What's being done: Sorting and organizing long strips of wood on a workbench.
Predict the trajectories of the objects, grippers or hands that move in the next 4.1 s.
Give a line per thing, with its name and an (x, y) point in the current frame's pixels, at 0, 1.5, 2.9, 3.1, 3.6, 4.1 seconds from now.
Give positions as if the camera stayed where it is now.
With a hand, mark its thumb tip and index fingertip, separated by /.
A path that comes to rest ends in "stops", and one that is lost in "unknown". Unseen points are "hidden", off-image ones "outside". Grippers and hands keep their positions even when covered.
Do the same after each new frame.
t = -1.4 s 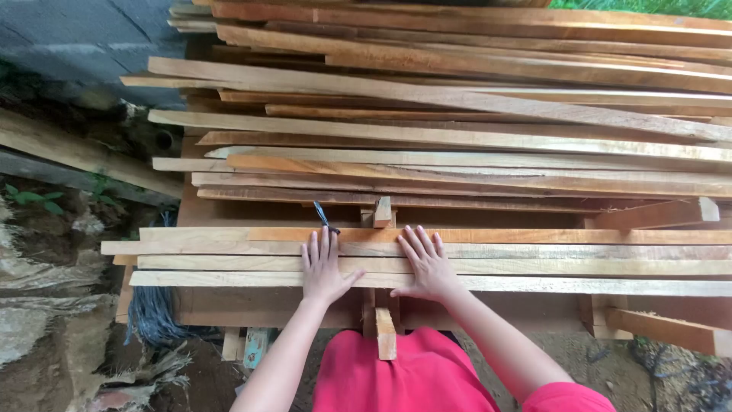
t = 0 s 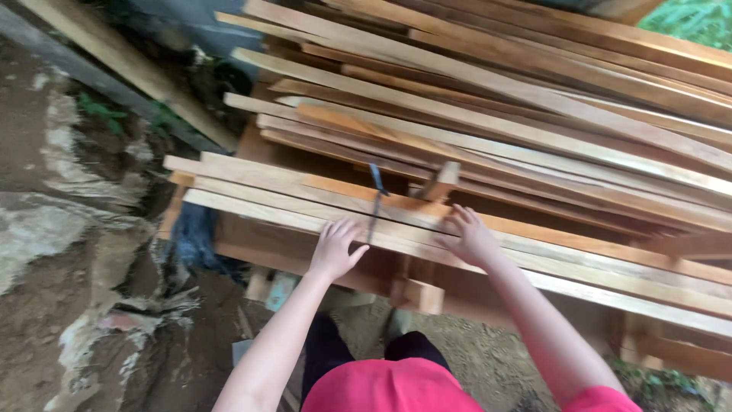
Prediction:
black plastic tying strap: hidden hidden (386, 198) (428, 218) (509, 242) (541, 253)
left hand: (368, 249)/(362, 230) (202, 218)/(201, 222) (351, 217)/(349, 213) (428, 259)/(425, 244) (462, 260)/(472, 258) (428, 283)/(430, 274)
right hand: (438, 241)/(445, 220) (241, 190)/(251, 193) (391, 201)/(387, 210) (426, 216)/(419, 222) (524, 234)/(508, 242) (554, 227)/(539, 233)

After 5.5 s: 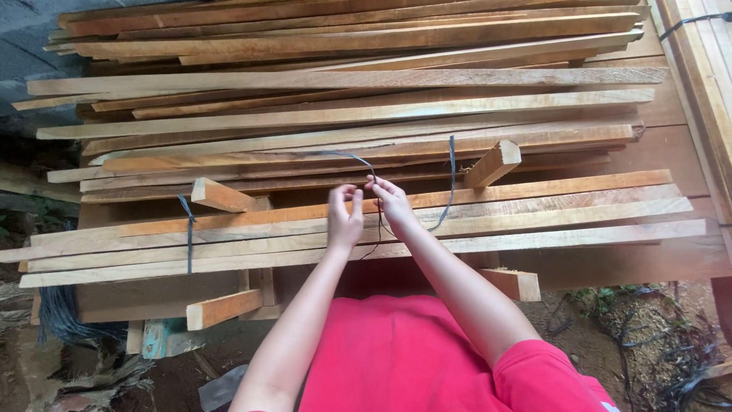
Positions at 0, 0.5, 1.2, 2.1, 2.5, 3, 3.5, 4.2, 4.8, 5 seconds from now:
black plastic tying strap: (376, 197) (380, 193) (408, 235) (396, 278) (399, 271) (408, 279) hidden hidden (411, 257) hidden
left hand: (360, 192)/(355, 187) (383, 204)/(395, 210) (391, 315)/(394, 326) (380, 279)/(389, 285) (398, 272)/(406, 283) (411, 270)/(406, 283) (387, 182)/(383, 183) (419, 179)/(398, 191) (408, 161)/(411, 165) (397, 183)/(399, 187)
right hand: (374, 187)/(368, 178) (377, 176)/(368, 178) (410, 234)/(399, 236) (404, 276)/(396, 274) (397, 262)/(399, 271) (416, 274)/(421, 281) (417, 248)/(417, 243) (422, 254)/(414, 250) (415, 253)/(405, 256) (413, 239)/(407, 261)

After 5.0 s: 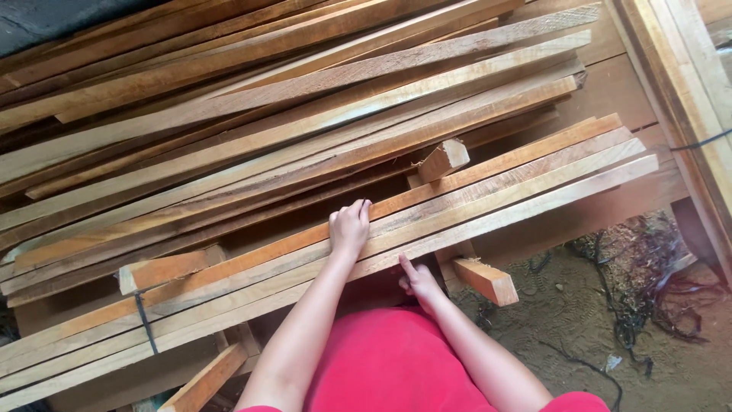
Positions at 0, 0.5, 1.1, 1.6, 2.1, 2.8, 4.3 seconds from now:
left hand: (367, 205)/(369, 206) (371, 211)/(371, 201) (374, 211)/(373, 203) (370, 207)/(379, 211) (369, 199)/(379, 209) (357, 182)/(369, 193) (368, 202)/(353, 214)
right hand: (399, 254)/(400, 276) (398, 256)/(400, 284) (397, 262)/(404, 279) (372, 148)/(378, 168) (351, 135)/(360, 123) (382, 225)/(384, 227) (383, 218)/(384, 216)

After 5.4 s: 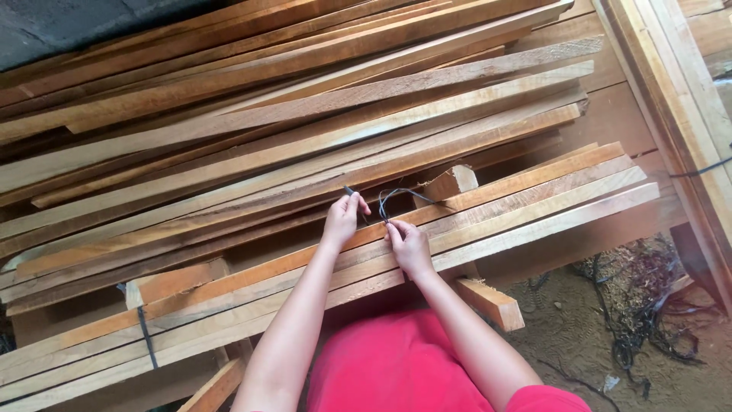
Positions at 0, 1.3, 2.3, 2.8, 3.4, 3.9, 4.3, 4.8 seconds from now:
left hand: (355, 194)/(368, 208) (371, 237)/(375, 243) (377, 213)/(373, 213) (370, 204)/(379, 210) (380, 212)/(381, 209) (378, 213)/(385, 215) (382, 220)/(383, 216) (383, 222)/(384, 218)
right hand: (388, 228)/(384, 226) (388, 231)/(385, 230) (383, 221)/(383, 226) (378, 222)/(378, 222) (384, 213)/(383, 222) (386, 211)/(383, 218) (382, 218)/(391, 219) (391, 224)/(385, 220)

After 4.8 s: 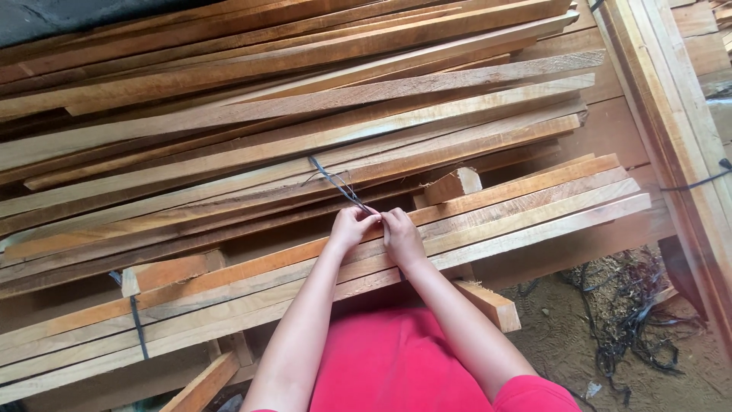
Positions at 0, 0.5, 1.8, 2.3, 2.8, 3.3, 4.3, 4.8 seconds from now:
black plastic tying strap: (373, 215) (377, 224) (381, 223) (381, 235) (379, 224) (379, 212) (374, 231) (372, 219)
left hand: (377, 220)/(379, 216) (382, 216)/(379, 214) (380, 205)/(377, 207) (373, 238)/(376, 224) (381, 219)/(382, 226) (381, 208)/(381, 215) (376, 227)/(376, 230) (376, 213)/(378, 218)
right hand: (385, 222)/(380, 218) (382, 233)/(378, 233) (389, 243)/(385, 243) (388, 247)/(383, 245) (382, 246)/(378, 243) (385, 219)/(378, 228) (383, 241)/(378, 240) (384, 237)/(379, 241)

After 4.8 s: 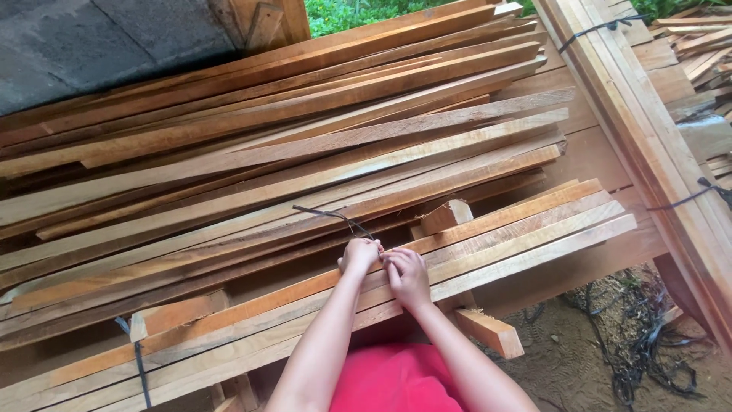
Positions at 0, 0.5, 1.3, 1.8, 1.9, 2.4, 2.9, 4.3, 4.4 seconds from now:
right hand: (389, 264)/(385, 268) (384, 271)/(381, 269) (382, 269)/(380, 268) (380, 270)/(380, 269) (382, 270)/(380, 269) (384, 269)/(384, 271) (382, 249)/(381, 262) (374, 244)/(372, 250) (376, 244)/(373, 249)

